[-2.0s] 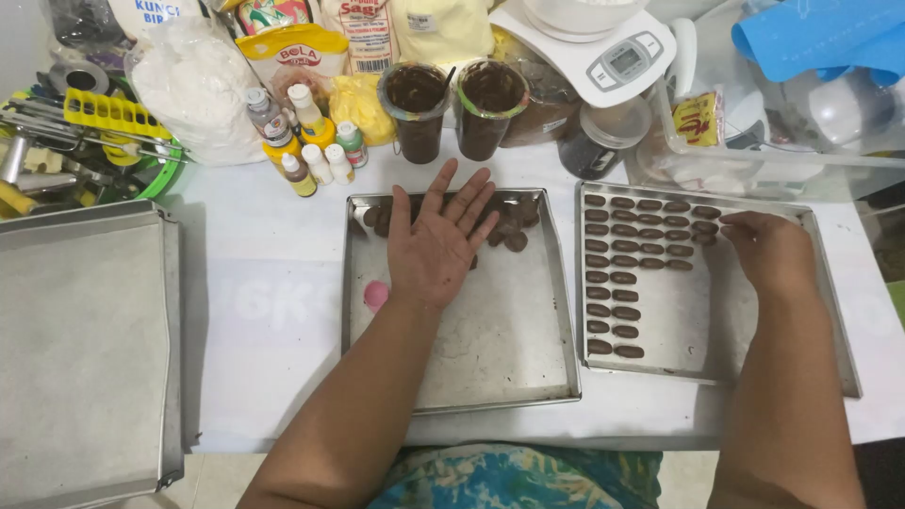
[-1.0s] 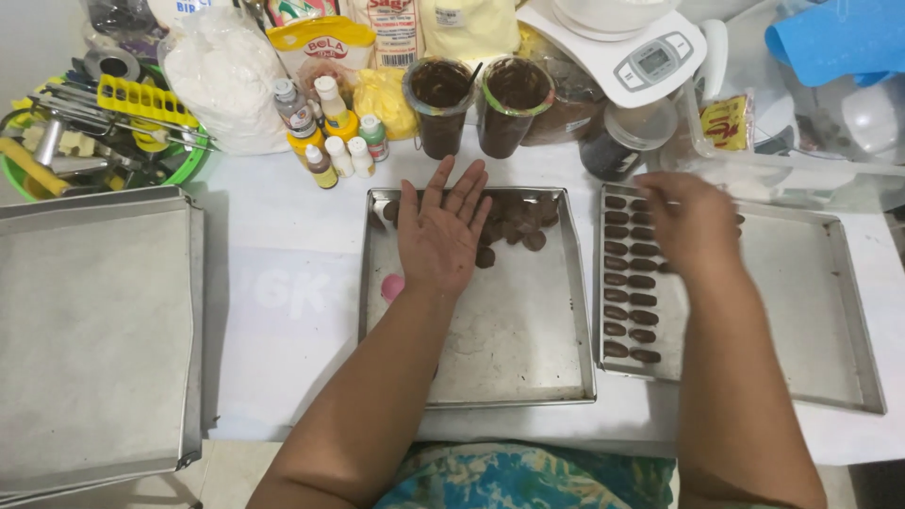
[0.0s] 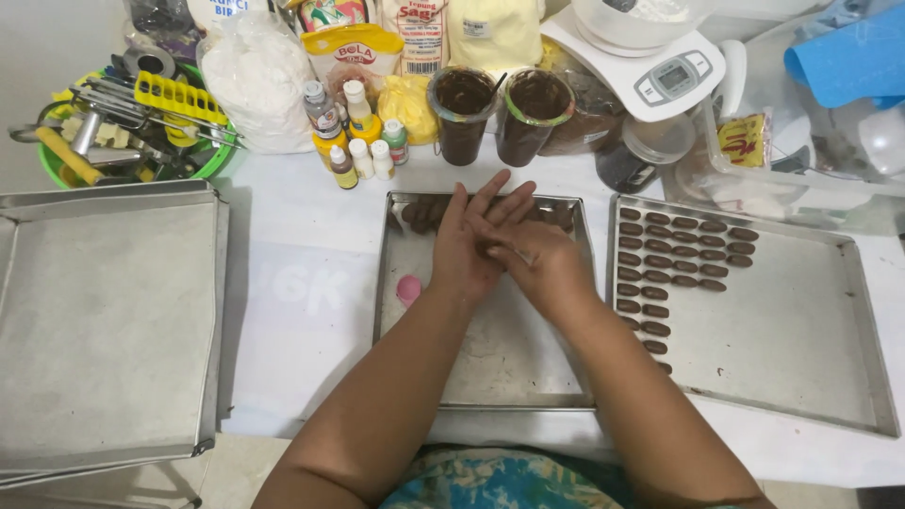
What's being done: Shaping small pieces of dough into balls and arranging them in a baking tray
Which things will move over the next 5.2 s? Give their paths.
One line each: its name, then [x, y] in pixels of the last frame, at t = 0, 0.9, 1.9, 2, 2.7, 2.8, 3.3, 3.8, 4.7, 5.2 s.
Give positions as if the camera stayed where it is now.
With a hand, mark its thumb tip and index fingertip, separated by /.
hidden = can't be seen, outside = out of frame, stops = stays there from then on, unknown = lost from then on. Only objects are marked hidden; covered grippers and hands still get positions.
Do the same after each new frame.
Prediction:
oval chocolate dough piece: [488, 247] [476, 235] [497, 245] [498, 245] [505, 245] [507, 239] hidden hidden hidden hidden
left hand: [458, 181]/[506, 170] [437, 178]/[489, 153] [439, 184]/[502, 162] [433, 185]/[496, 162] [442, 184]/[501, 162] [451, 185]/[511, 167] [447, 186]/[513, 166] [418, 181]/[479, 152] [447, 183]/[504, 165] [453, 186]/[520, 170]
right hand: [488, 247]/[489, 230] [511, 242]/[482, 218] [494, 255]/[494, 236] [489, 265]/[488, 246] [498, 253]/[499, 235] [506, 243]/[513, 212] [491, 258]/[481, 212] [482, 275]/[470, 231] [468, 291]/[451, 247] [484, 266]/[477, 215]

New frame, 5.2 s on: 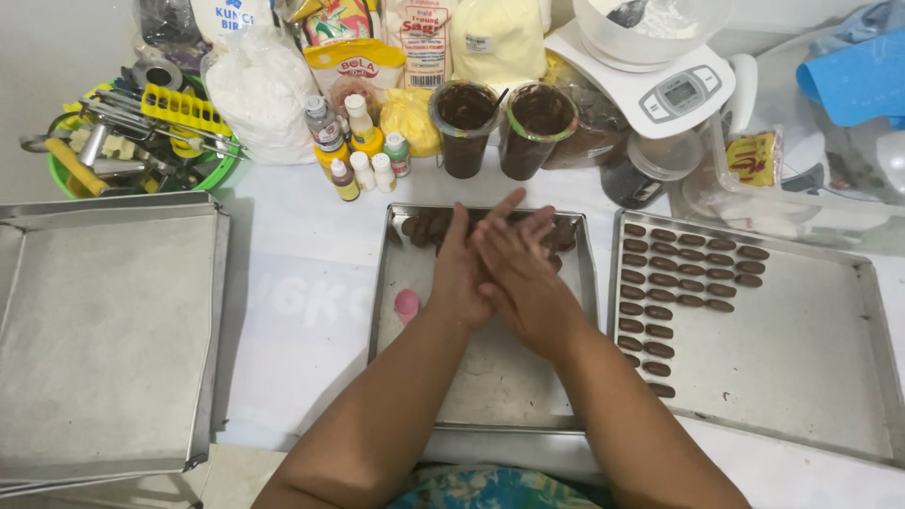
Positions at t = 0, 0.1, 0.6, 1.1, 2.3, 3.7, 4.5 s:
left hand: [452, 204]/[520, 189] [430, 199]/[493, 175] [430, 201]/[489, 177] [445, 207]/[507, 187] [438, 198]/[508, 180] stops
right hand: [481, 287]/[476, 234] [488, 283]/[484, 234] [471, 309]/[453, 268] [468, 313]/[453, 266] [458, 321]/[443, 272] [481, 286]/[478, 232] [494, 270]/[495, 243]

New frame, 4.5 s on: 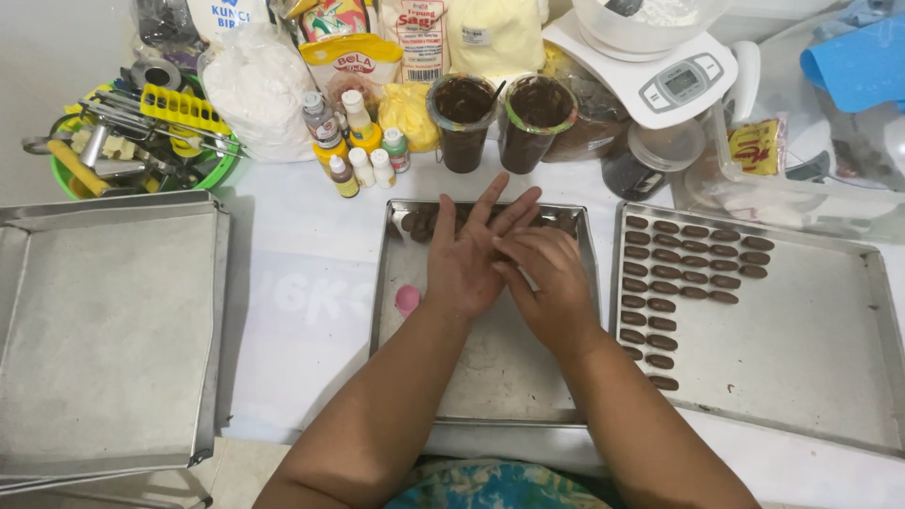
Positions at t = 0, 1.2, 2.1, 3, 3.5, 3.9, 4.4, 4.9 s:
left hand: [436, 197]/[502, 175] [433, 196]/[504, 170] [434, 196]/[504, 170] [445, 198]/[519, 178] [432, 194]/[511, 167] [434, 194]/[513, 168] [457, 197]/[526, 183] [449, 195]/[517, 175]

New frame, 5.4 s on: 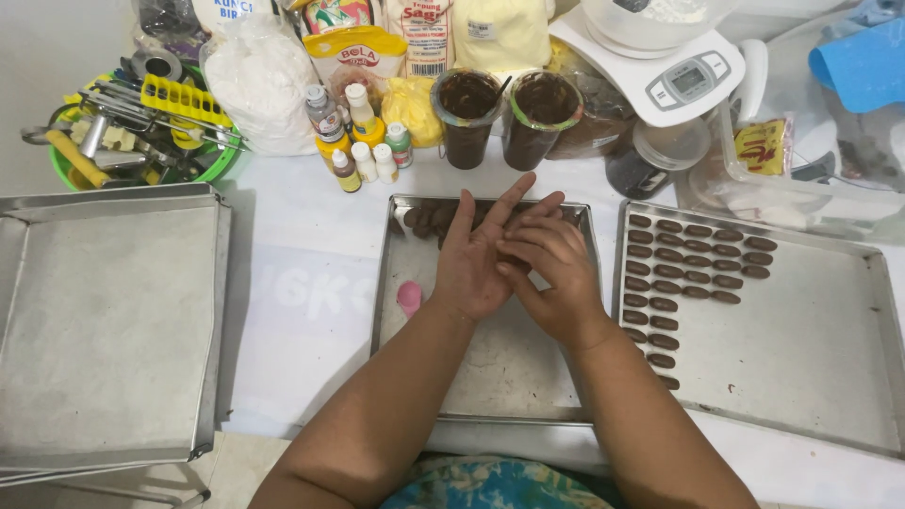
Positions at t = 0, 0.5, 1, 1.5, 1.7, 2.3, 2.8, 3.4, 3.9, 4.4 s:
oval chocolate dough piece: [509, 262] [508, 256] [694, 231] [765, 293] [756, 294] [767, 294] stops
small chocolate dough lump: hidden hidden hidden hidden hidden hidden hidden [538, 248] [508, 260] [488, 262]
left hand: [459, 192]/[531, 177] [452, 190]/[522, 172] [453, 192]/[513, 175] [450, 195]/[508, 178] [445, 194]/[504, 179] [434, 194]/[486, 173] [429, 190]/[477, 170] [440, 192]/[486, 175] [457, 197]/[507, 183] [457, 197]/[516, 180]
right hand: [496, 263]/[496, 241] [501, 264]/[503, 241] [681, 239]/[697, 214] [762, 295]/[768, 286] [752, 296]/[757, 283] [776, 255]/[775, 245] [548, 227]/[538, 218] [538, 250]/[540, 228] [496, 264]/[499, 237] [489, 270]/[485, 257]

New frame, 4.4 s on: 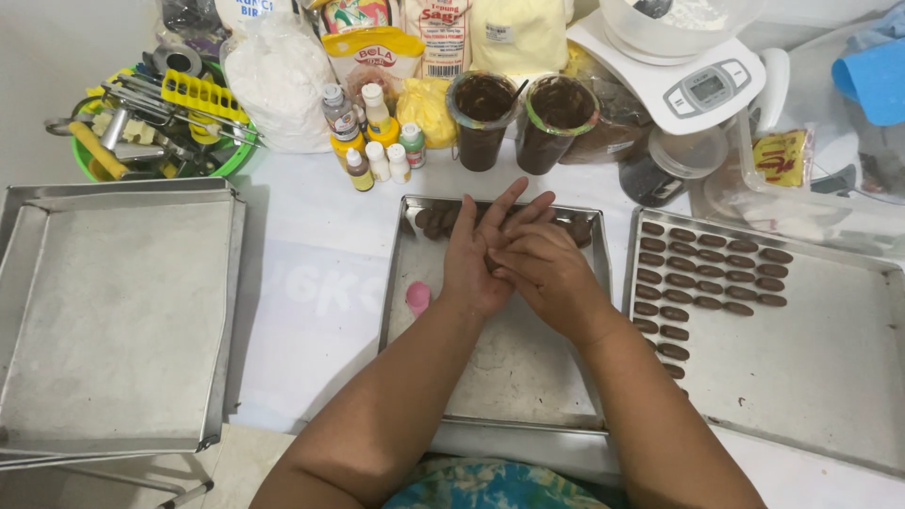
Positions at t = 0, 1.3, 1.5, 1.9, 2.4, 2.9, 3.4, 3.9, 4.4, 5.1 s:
small chocolate dough lump: [493, 260] [500, 257] [502, 258] [516, 255] [511, 251] [511, 253] [505, 254] hidden hidden hidden
left hand: [465, 196]/[524, 180] [475, 196]/[538, 184] [466, 197]/[532, 180] [459, 197]/[523, 180] [473, 198]/[540, 185] [463, 195]/[528, 179] [463, 194]/[529, 178] [484, 202]/[544, 190] [472, 200]/[535, 189] [442, 197]/[504, 172]
right hand: [494, 268]/[491, 255] [499, 260]/[500, 250] [511, 256]/[512, 224] [507, 260]/[511, 234] [509, 254]/[510, 243] [509, 254]/[508, 245] [514, 246]/[513, 235] [501, 259]/[491, 216] [509, 256]/[511, 205] [486, 289]/[471, 253]

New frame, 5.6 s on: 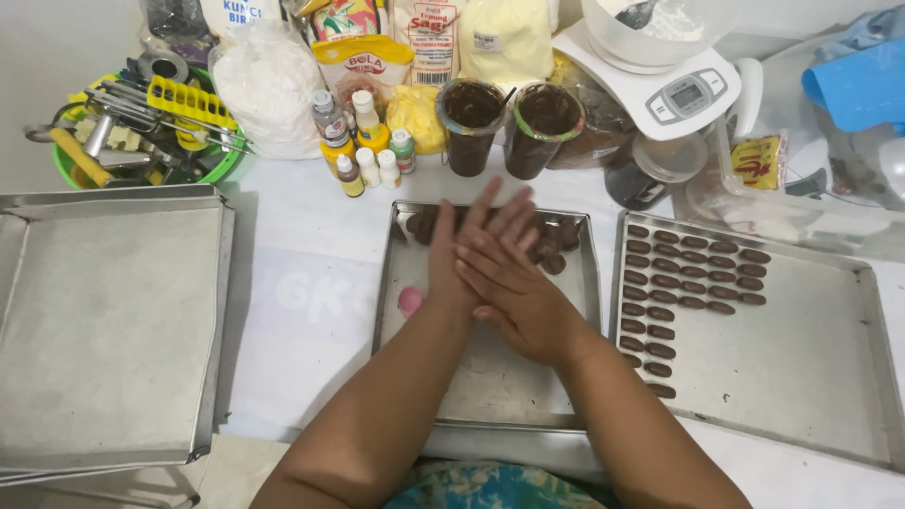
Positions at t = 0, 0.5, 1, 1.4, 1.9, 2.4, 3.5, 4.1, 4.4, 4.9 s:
left hand: [443, 200]/[499, 179] [458, 201]/[523, 190] [436, 198]/[496, 177] [436, 198]/[493, 178] [421, 196]/[477, 170] [436, 199]/[501, 179] [436, 196]/[506, 184] stops
right hand: [469, 312]/[452, 264] [478, 292]/[469, 244] [494, 281]/[488, 235] [493, 280]/[488, 234] [478, 305]/[461, 263] [466, 314]/[450, 268] [450, 343]/[436, 298] [463, 327]/[451, 282] [463, 309]/[457, 266] [461, 316]/[453, 267]

